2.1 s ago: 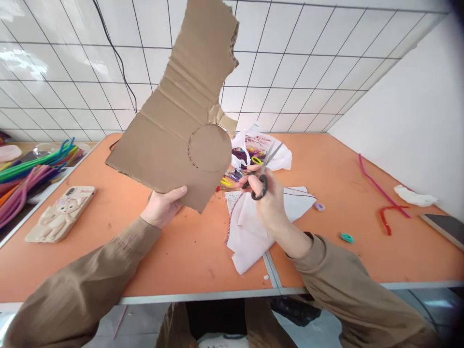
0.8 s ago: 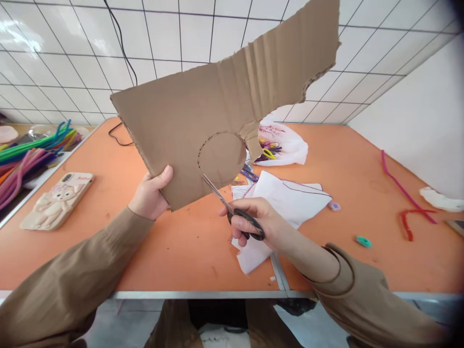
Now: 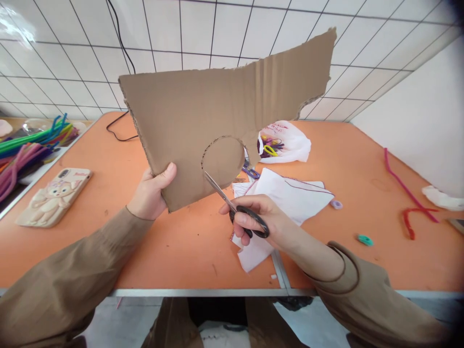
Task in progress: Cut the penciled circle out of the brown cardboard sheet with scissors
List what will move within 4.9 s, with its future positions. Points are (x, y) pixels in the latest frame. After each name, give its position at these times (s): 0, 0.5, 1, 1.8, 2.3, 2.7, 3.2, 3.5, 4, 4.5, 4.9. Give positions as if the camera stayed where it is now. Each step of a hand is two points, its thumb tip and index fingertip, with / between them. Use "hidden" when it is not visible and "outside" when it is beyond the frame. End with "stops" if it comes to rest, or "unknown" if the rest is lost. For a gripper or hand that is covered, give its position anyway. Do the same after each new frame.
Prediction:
brown cardboard sheet: (210, 116) (210, 119) (187, 110) (228, 124) (203, 115) (181, 95) (191, 102) (202, 110) (200, 108) (195, 107) (204, 112)
black-handled scissors: (231, 206) (230, 208) (236, 201) (271, 172) (247, 177) (236, 198) (232, 204) (231, 211) (232, 212) (239, 208) (243, 204)
left hand: (179, 162)/(179, 149) (183, 166)/(181, 150) (161, 150)/(163, 148) (195, 199)/(211, 174) (192, 172)/(198, 162) (174, 160)/(188, 152) (179, 166)/(190, 157) (188, 171)/(195, 158) (186, 171)/(193, 157) (176, 165)/(188, 161) (177, 167)/(189, 165)
right hand: (229, 218)/(223, 216) (226, 222)/(224, 217) (232, 219)/(254, 223) (254, 171)/(255, 166) (240, 181)/(235, 183) (233, 216)/(236, 216) (239, 219)/(240, 221) (228, 232)/(241, 234) (241, 229)/(219, 220) unknown

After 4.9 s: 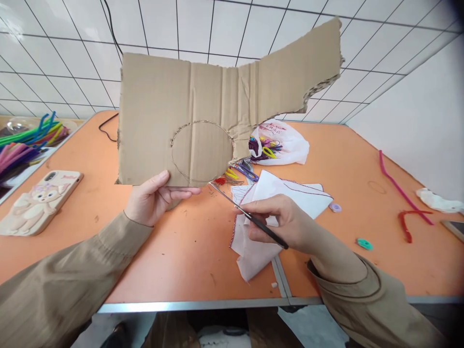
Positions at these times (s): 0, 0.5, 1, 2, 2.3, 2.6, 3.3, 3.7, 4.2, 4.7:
brown cardboard sheet: (202, 112) (212, 133) (214, 137) (217, 148) (216, 147) (217, 152) (218, 154) (216, 153) (214, 150) (220, 154)
black-handled scissors: (242, 210) (243, 216) (237, 226) (239, 229) (238, 227) stops
left hand: (172, 170)/(186, 169) (167, 174)/(178, 173) (168, 178)/(174, 189) (169, 184)/(172, 195) (169, 182)/(172, 189) (173, 184)/(172, 193) (178, 187)/(185, 161) (177, 188)/(187, 162) (177, 184)/(181, 158) (176, 186)/(182, 158)
right hand: (242, 233)/(236, 222) (270, 228)/(235, 230) (258, 246)/(229, 237) (248, 259)/(228, 235) (244, 254)/(227, 236) (258, 259)/(229, 239) (249, 261)/(229, 242) (246, 259)/(231, 247) (238, 256)/(240, 257) (253, 255)/(227, 244)

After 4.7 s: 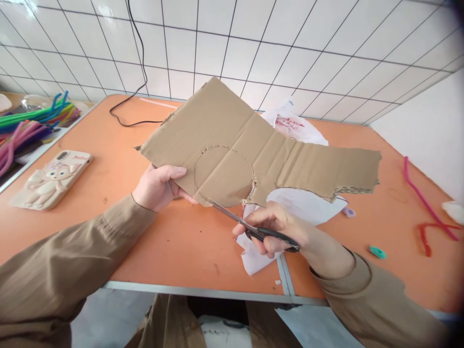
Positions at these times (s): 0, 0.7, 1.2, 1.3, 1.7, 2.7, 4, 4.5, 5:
brown cardboard sheet: (235, 144) (230, 140) (226, 131) (227, 131) (220, 134) (221, 125) (217, 132) (231, 127) (239, 140)
black-handled scissors: (244, 223) (242, 223) (252, 220) (254, 219) (256, 199) (247, 191) (256, 187) (246, 216) (236, 211)
left hand: (186, 173)/(193, 146) (184, 171)/(187, 142) (181, 165)/(181, 165) (181, 164)/(182, 170) (184, 164)/(195, 159) (188, 164)/(194, 161) (188, 165)/(187, 143) (181, 161)/(187, 145) (192, 166)/(196, 156)
right hand: (262, 249)/(234, 237) (248, 254)/(235, 239) (291, 257)/(247, 242) (297, 251)/(249, 237) (253, 210)/(254, 186) (268, 193)/(248, 187) (276, 190)/(258, 180) (267, 246)/(236, 228) (245, 234)/(230, 223)

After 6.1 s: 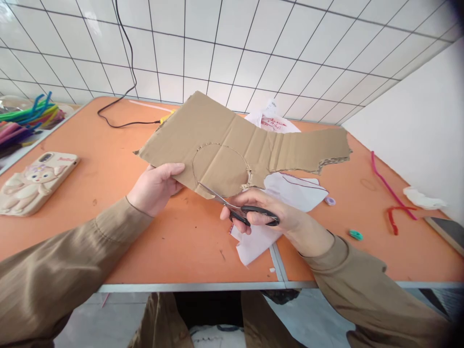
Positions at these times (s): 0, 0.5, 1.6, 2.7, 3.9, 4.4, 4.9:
brown cardboard sheet: (228, 140) hidden (234, 143) (236, 142) (239, 143) (236, 137) (241, 142)
right hand: (239, 211)/(227, 223) (242, 221)/(234, 226) (248, 219)/(227, 226) (236, 223)/(229, 225) (241, 219)/(226, 221) (242, 216)/(227, 219) (239, 218)/(222, 218)

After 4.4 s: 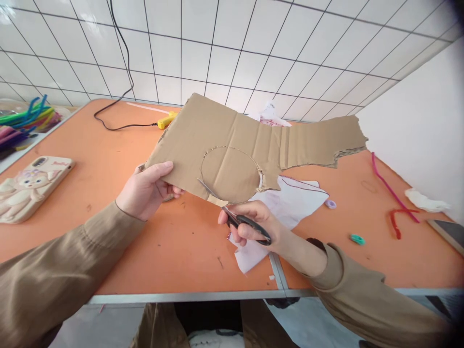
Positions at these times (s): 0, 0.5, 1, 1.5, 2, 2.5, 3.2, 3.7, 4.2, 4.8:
brown cardboard sheet: (233, 141) (238, 146) (237, 144) (240, 136) (238, 136) (237, 130) (241, 135) (233, 137) (236, 136) (230, 136)
left hand: (176, 164)/(176, 177) (182, 169)/(185, 180) (180, 169)/(180, 184) (189, 170)/(189, 181) (187, 171)/(189, 182) (187, 171)/(192, 180) (187, 175)/(191, 185) (179, 173)/(190, 197) (195, 191)/(196, 204) (194, 187)/(199, 199)
right hand: (239, 224)/(224, 225) (236, 226)/(219, 224) (238, 216)/(229, 229) (244, 225)/(219, 221) (243, 212)/(229, 224) (241, 221)/(220, 218) (244, 220)/(228, 224) (240, 227)/(227, 225) (246, 230)/(222, 224) (246, 223)/(228, 222)

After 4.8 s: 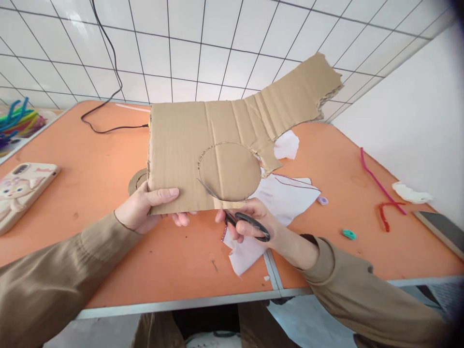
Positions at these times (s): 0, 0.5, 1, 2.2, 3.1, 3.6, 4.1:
brown cardboard sheet: (219, 137) (225, 140) (219, 139) (211, 143) (218, 135) (220, 141) (215, 134)
left hand: (184, 191)/(190, 203) (191, 198)/(195, 213) (186, 195)/(195, 203) (182, 178)/(181, 174) (184, 183)/(185, 176) (184, 180)/(184, 176) (185, 183)/(185, 180)
right hand: (238, 226)/(221, 224) (234, 235)/(218, 225) (236, 227)/(227, 227) (229, 228)/(222, 226) (234, 236)/(228, 233) (235, 239)/(231, 235) (236, 238)/(247, 236)

